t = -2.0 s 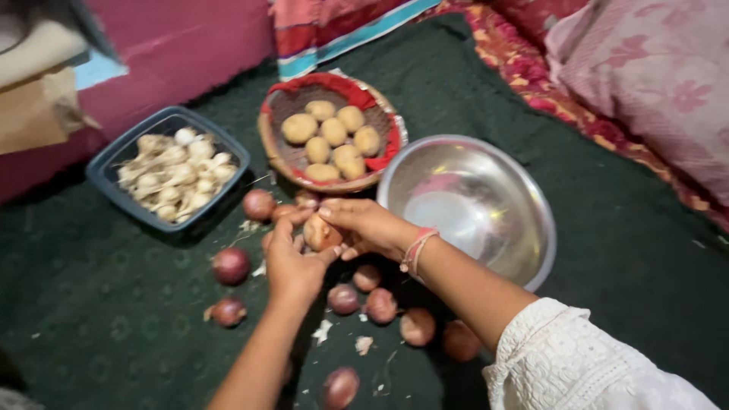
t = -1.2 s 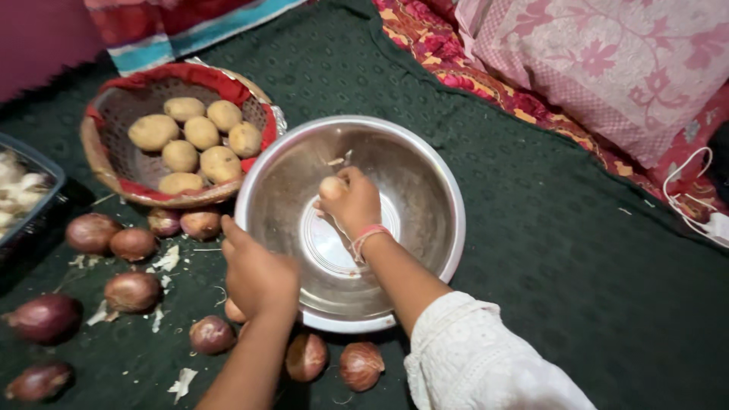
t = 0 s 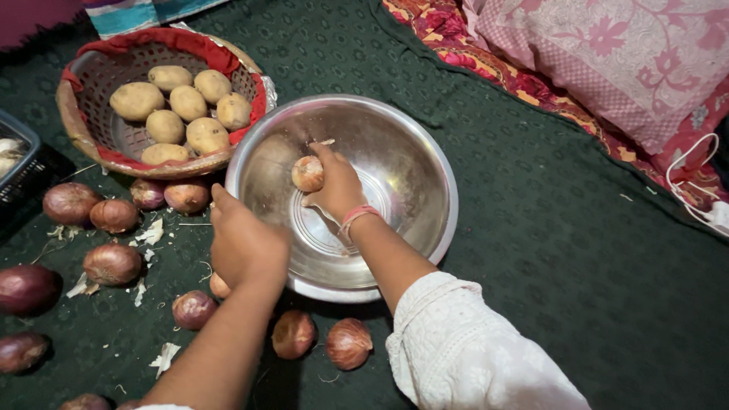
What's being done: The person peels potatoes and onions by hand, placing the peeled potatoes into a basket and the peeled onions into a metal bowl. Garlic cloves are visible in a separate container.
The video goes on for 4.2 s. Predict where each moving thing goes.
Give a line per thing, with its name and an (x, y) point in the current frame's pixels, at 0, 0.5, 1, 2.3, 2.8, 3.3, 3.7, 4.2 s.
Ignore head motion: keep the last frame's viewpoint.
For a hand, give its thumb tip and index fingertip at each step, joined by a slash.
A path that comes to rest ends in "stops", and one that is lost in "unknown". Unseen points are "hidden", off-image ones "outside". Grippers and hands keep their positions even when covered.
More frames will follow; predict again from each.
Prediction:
pinkish onion: (112, 264) (112, 264) (112, 264) (165, 224) (330, 181) (348, 177) (335, 166) (336, 160)
left hand: (277, 227)/(210, 187) (177, 206)/(164, 188) (45, 308)/(54, 289) (110, 221)/(126, 214) (274, 225)/(264, 195) (297, 205)/(292, 190) (305, 186)/(309, 165) (302, 189)/(312, 169)
right hand: (305, 206)/(312, 146) (296, 155)/(276, 117) (114, 261)/(107, 248) (137, 254)/(161, 204) (310, 203)/(332, 174) (336, 182)/(359, 167) (331, 170)/(343, 156) (342, 162)/(349, 153)

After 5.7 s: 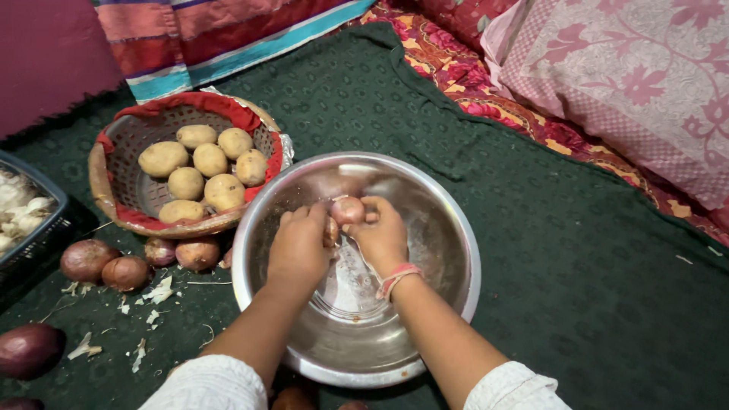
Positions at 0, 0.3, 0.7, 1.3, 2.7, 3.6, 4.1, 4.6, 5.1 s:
round red onion: hidden hidden hidden hidden outside (120, 370) (312, 238) (396, 226) (378, 222)
left hand: (330, 252)/(325, 217) (332, 256)/(318, 221) (333, 259)/(316, 219) (277, 251)/(275, 229) (92, 386)/(116, 365) (78, 368)/(103, 336) (226, 275)/(244, 245) (276, 259)/(295, 233) (279, 253)/(293, 244)
right hand: (346, 231)/(360, 205) (347, 235)/(360, 198) (354, 243)/(364, 191) (321, 229)/(315, 202) outside outside/(110, 350) (292, 271)/(321, 228) (384, 239)/(404, 220) (366, 241)/(385, 208)

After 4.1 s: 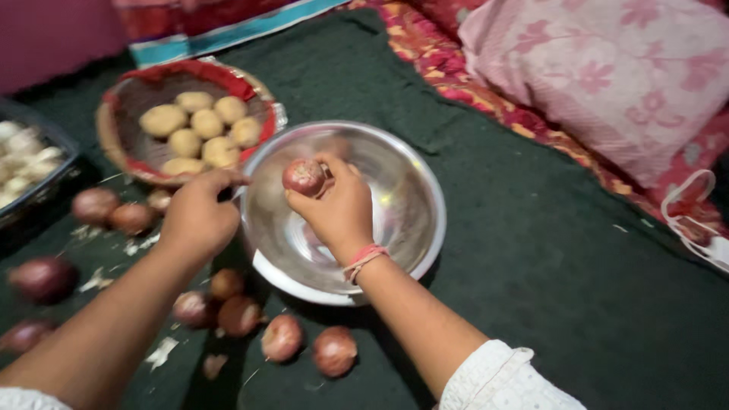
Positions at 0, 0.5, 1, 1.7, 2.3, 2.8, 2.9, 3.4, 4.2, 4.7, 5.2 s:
round red onion: (304, 177) (377, 181) (361, 178) (353, 184) stops
pink-red onion: (95, 206) (95, 206) (95, 206) (95, 206) (95, 206) (95, 206) (95, 206) (95, 206) (78, 198) (71, 196) (76, 161)
left hand: (228, 208)/(243, 184) (271, 200)/(287, 179) (273, 193)/(286, 188) (300, 203)/(312, 190) (300, 202)/(313, 182) (300, 205)/(308, 202) (301, 206)/(308, 202) (253, 187)/(254, 144) (84, 224)/(60, 168) (79, 218)/(64, 172) (98, 180)/(74, 133)
right hand: (288, 196)/(313, 165) (365, 189)/(383, 173) (350, 192)/(368, 164) (339, 190)/(354, 190) (341, 209)/(370, 178) (350, 214)/(374, 167) (354, 214)/(372, 172) (296, 174)/(292, 141) (115, 227)/(81, 200) (107, 220)/(97, 180) (70, 182)/(99, 124)

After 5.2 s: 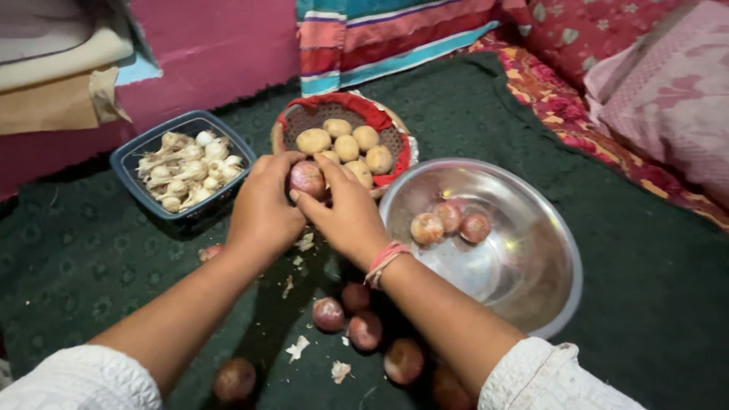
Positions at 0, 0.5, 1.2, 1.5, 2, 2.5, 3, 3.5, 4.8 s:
pink-red onion: (306, 180) (473, 213) (509, 250) (503, 245) (501, 244) (501, 245) (498, 248) (506, 254) (506, 254)
dark purple onion: (211, 253) (211, 253) (211, 253) (211, 253) (211, 253) (211, 253) (211, 253) (211, 253) (237, 250)
left hand: (309, 195)/(301, 157) (450, 240)/(458, 185) (477, 259)/(470, 234) (459, 260)/(464, 239) (451, 260)/(462, 239) (455, 256)/(466, 232) (453, 243)/(465, 219) (330, 216)/(335, 190) (210, 239)/(226, 240)
right hand: (294, 195)/(316, 150) (463, 228)/(474, 202) (506, 264)/(518, 241) (504, 250)/(510, 235) (504, 245)/(513, 231) (499, 266)/(513, 232) (504, 247)/(511, 226) (409, 207)/(404, 178) (231, 274)/(241, 230)

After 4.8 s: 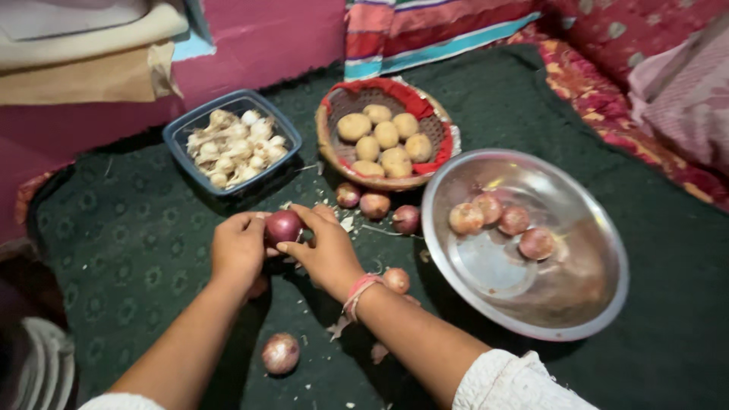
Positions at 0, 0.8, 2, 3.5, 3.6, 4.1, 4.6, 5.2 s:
dark purple onion: (282, 227) (480, 232) (468, 245) (477, 245) stops
large copper-brown onion: (493, 373) (493, 373) (493, 373) (493, 373) (493, 371) (496, 364) (532, 359) (526, 247)
left hand: (259, 214)/(272, 216) (429, 222)/(425, 208) (442, 238)/(433, 207) (485, 368)/(503, 350) (483, 375)/(490, 361) (479, 374)/(481, 342) (509, 345)/(522, 337) (519, 246)/(521, 236)
right hand: (282, 248)/(291, 207) (462, 250)/(489, 225) (462, 265)/(481, 241) (520, 341)/(520, 334) (518, 359)/(518, 348) (511, 399)/(517, 351) (549, 399)/(576, 356) (542, 294)/(583, 245)

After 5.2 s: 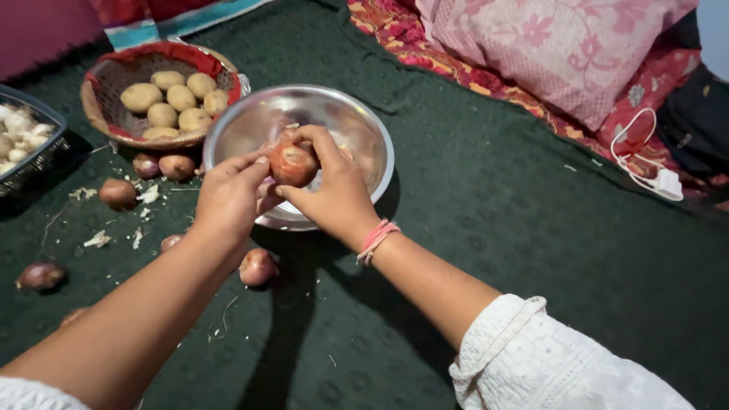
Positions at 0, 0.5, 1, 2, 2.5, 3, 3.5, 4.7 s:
large copper-brown onion: (293, 163) (297, 184) (290, 192) (284, 197) (283, 199) (289, 199) (282, 193) (281, 195)
left hand: (263, 159)/(276, 152) (228, 187)/(221, 150) (231, 199)/(224, 171) (241, 201)/(230, 172) (242, 198)/(228, 171) (239, 200)/(227, 173) (242, 200)/(229, 173) (194, 226)/(199, 217)
right hand: (278, 193)/(296, 141) (286, 207)/(296, 174) (282, 212)/(291, 203) (276, 206)/(282, 193) (279, 219)/(284, 179) (284, 222)/(294, 186) (261, 209)/(296, 192) (200, 217)/(195, 199)

